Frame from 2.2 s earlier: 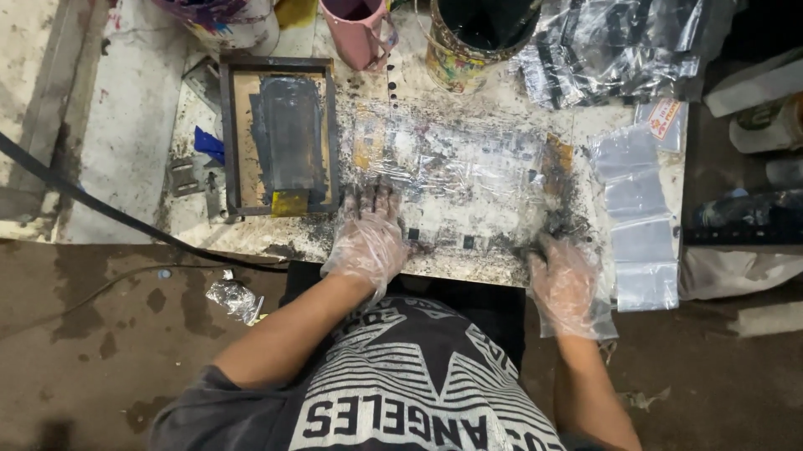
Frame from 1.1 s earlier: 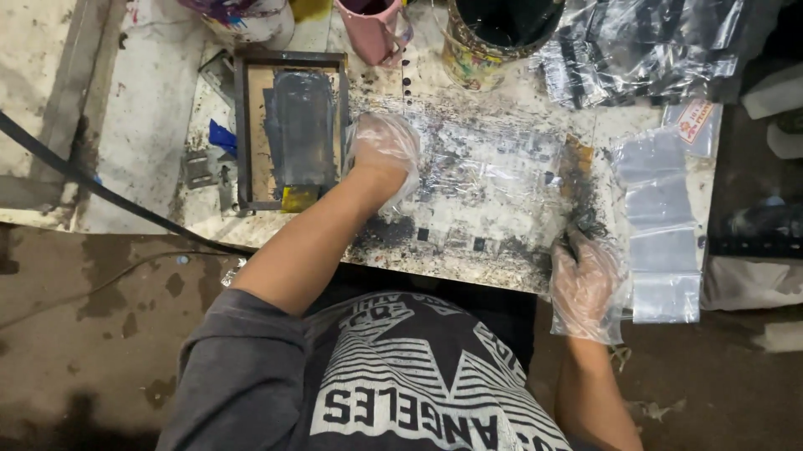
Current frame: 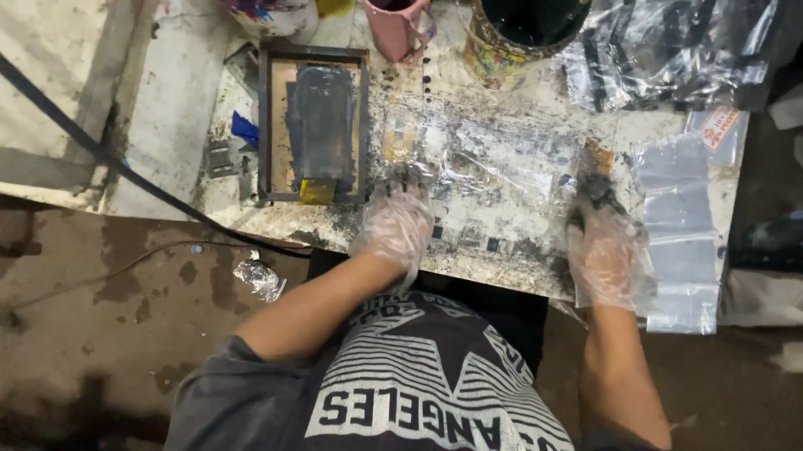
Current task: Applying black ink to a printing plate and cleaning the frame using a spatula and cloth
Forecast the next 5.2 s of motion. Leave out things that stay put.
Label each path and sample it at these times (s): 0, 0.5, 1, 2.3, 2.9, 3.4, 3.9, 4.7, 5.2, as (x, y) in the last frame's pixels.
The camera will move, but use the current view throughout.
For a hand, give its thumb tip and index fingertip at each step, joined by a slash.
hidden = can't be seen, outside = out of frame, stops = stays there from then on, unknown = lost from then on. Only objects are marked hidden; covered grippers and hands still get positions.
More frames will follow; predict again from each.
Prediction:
wooden screen printing frame: (314, 125) (314, 125) (314, 125) (314, 125) (314, 125) (318, 126) (318, 126) (492, 191) (557, 191)
clear plastic sheet: (487, 163) (492, 162) (490, 159) (451, 151) stops
ink-stained dark cloth: (596, 192) (603, 189) (607, 173) (591, 226) (590, 245) (534, 229) (578, 218) (577, 261) (610, 279)
left hand: (392, 198)/(413, 190) (417, 193)/(423, 166) (427, 140)/(412, 135) (409, 222)/(421, 187) (308, 179)/(293, 153) (272, 164)/(269, 173) (272, 169)/(267, 182) (423, 209)/(414, 220) (506, 211)/(485, 214)
right hand: (606, 249)/(586, 205) (584, 226)/(594, 208) (602, 189)/(611, 180) (560, 254)/(571, 231) (574, 262)/(576, 258) (513, 263)/(521, 242) (556, 231)/(564, 222) (561, 283)/(558, 289) (585, 285)/(596, 283)

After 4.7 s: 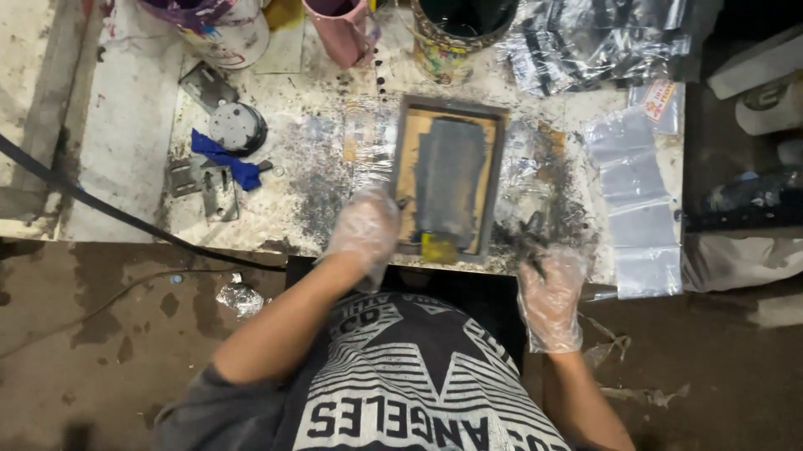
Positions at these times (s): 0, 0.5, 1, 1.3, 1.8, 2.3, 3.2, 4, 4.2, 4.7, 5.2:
wooden screen printing frame: (448, 179) (509, 173) (509, 173) (510, 176) (517, 177) (517, 180) (514, 179) stops
ink-stained dark cloth: (534, 236) (568, 249) (571, 243) (571, 243) (579, 239) (573, 245) (568, 242) (568, 242) (567, 243) (564, 238) (559, 242)
left hand: (384, 204)/(377, 216) (464, 197)/(445, 203) (481, 201)/(454, 198) (483, 210)/(454, 200) (479, 226)/(448, 206) (469, 239)/(440, 209) (452, 238)/(435, 231) (454, 273)/(423, 225) (456, 256)/(425, 212) (447, 215)/(460, 196) (403, 197)/(396, 180)
right hand: (522, 258)/(522, 266) (546, 258)/(555, 255) (546, 252)/(556, 247) (546, 252)/(557, 247) (551, 257)/(561, 248) (551, 260)/(562, 250) (552, 260)/(560, 245) (549, 258)/(555, 243) (549, 259)/(555, 244) (547, 254)/(552, 244) (540, 250)/(546, 244)

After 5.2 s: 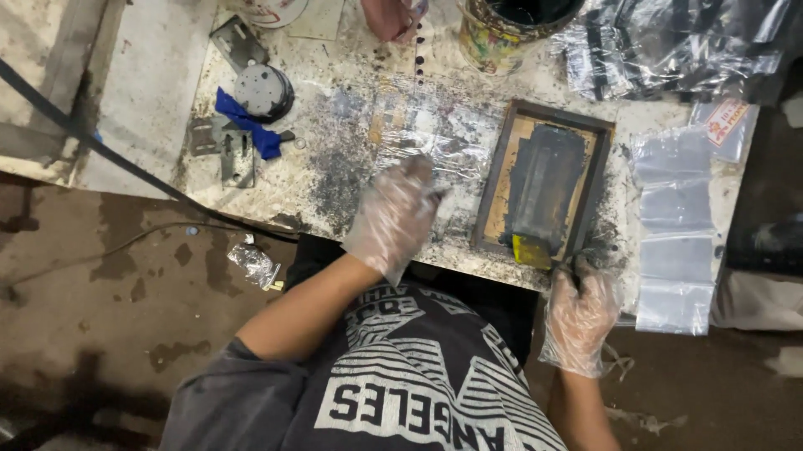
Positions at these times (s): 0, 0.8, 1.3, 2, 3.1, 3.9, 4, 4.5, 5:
wooden screen printing frame: (545, 183) (545, 183) (545, 184) (554, 192) (556, 180) (537, 189) (535, 189) (516, 179) (533, 188)
ink-stained dark cloth: (587, 261) (592, 264) (589, 260) (605, 271) (617, 278) (597, 273) (597, 273) (584, 259) (592, 269)
left hand: (428, 190)/(424, 170) (463, 254)/(475, 232) (466, 251)/(479, 228) (495, 212)/(482, 217) (479, 202)/(467, 208) (464, 202)/(452, 208) (465, 202)/(452, 207) (447, 188)/(433, 196) (467, 205)/(452, 209)
right hand: (564, 266)/(572, 261) (565, 269)/(575, 262) (563, 273)/(570, 263) (565, 275)/(576, 265) (585, 286)/(595, 278) (564, 285)/(574, 279) (562, 285)/(573, 279) (550, 283)/(560, 275) (557, 285)/(567, 278)

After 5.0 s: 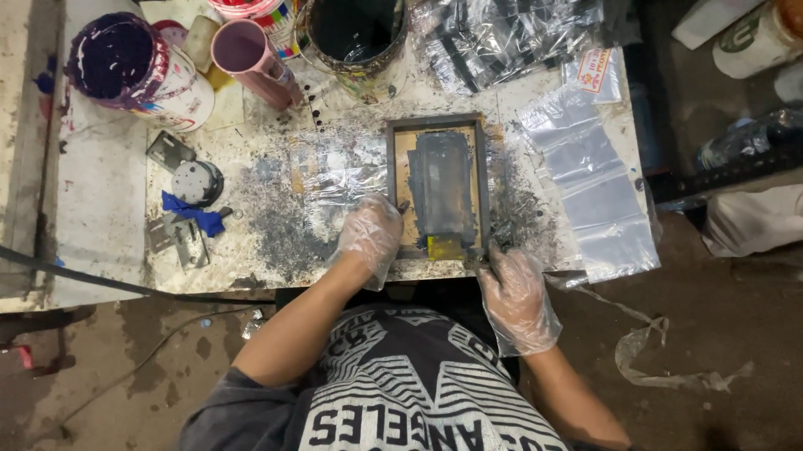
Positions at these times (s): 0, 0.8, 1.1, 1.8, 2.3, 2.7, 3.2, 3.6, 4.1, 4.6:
left hand: (393, 221)/(385, 228) (403, 219)/(397, 227) (412, 221)/(405, 231) (405, 222)/(396, 232) (403, 222)/(395, 229) (413, 226)/(405, 229) (401, 232)/(395, 235) (398, 228)/(389, 233) (403, 228)/(395, 232) (402, 230)/(398, 233)

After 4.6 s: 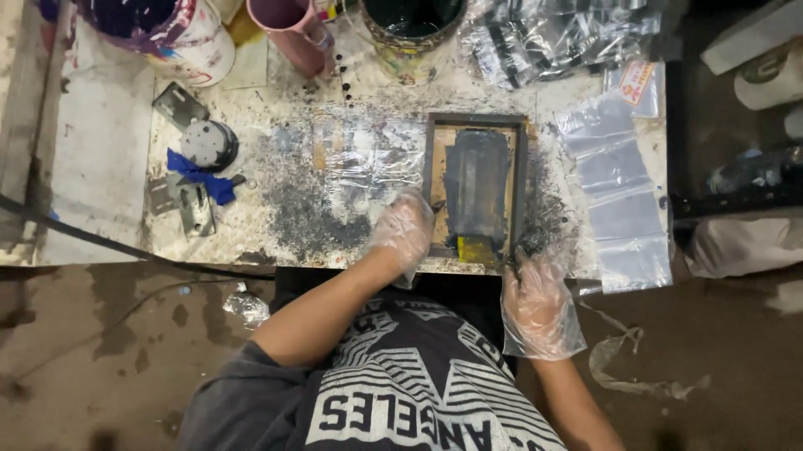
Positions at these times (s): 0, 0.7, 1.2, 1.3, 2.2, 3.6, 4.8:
ink-stained dark cloth: (531, 246) (545, 252) (535, 89) (519, 30) (447, 28) (478, 119) (481, 126)
colorful bucket of black ink: (410, 28) (410, 28) (409, 8) (410, 4) (418, 25) (442, 79) (442, 87)
long ink-covered spatula: hidden outside outside outside (460, 34) (475, 111) (473, 116)
left hand: (428, 219)/(421, 222) (420, 225)/(406, 239) (377, 80)/(371, 64) (375, 72)/(373, 67) (398, 85)/(405, 87) (405, 146)/(401, 145) (401, 146)/(400, 143)
right hand: (505, 265)/(509, 258) (543, 273)/(542, 264) (529, 90)/(527, 93) (495, 50)/(509, 14) (430, 45)/(440, 35) (462, 128)/(465, 126) (463, 133)/(462, 129)

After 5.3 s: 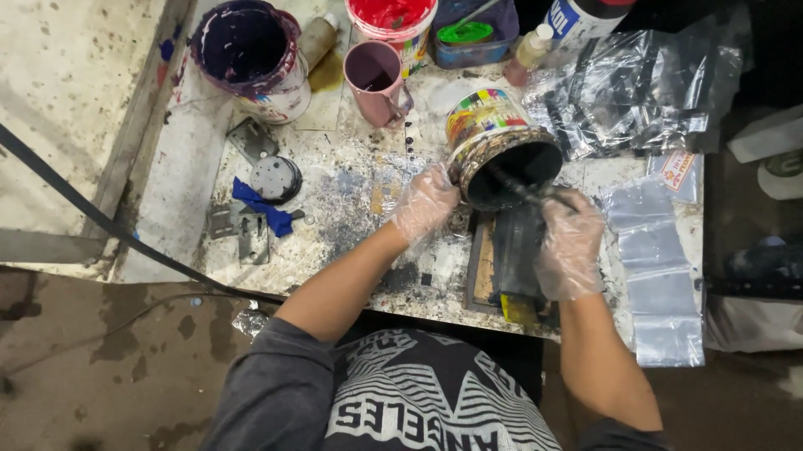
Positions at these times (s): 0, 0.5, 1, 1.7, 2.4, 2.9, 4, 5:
ink-stained dark cloth: (560, 200) (550, 197) (579, 240) (599, 256) (539, 180) (549, 149) (550, 150) (617, 282)
colorful bucket of black ink: (502, 150) (503, 147) (510, 136) (511, 137) (504, 130) (505, 109) (512, 105) (520, 115)
long ink-covered spatula: (527, 192) (525, 191) (546, 195) (562, 191) (520, 173) (529, 144) (532, 145) (578, 222)
left hand: (455, 201)/(452, 202) (466, 193)/(457, 193) (472, 170)/(469, 169) (478, 173)/(480, 162) (452, 166)/(459, 150) (457, 137)/(464, 120) (462, 138)/(469, 134) (475, 150)/(483, 142)
right hand: (534, 204)/(534, 198) (533, 201)/(534, 197) (587, 221)/(586, 216) (601, 244)/(605, 244) (530, 180)/(527, 181) (546, 151)/(541, 152) (550, 147)/(542, 155) (646, 256)/(631, 264)

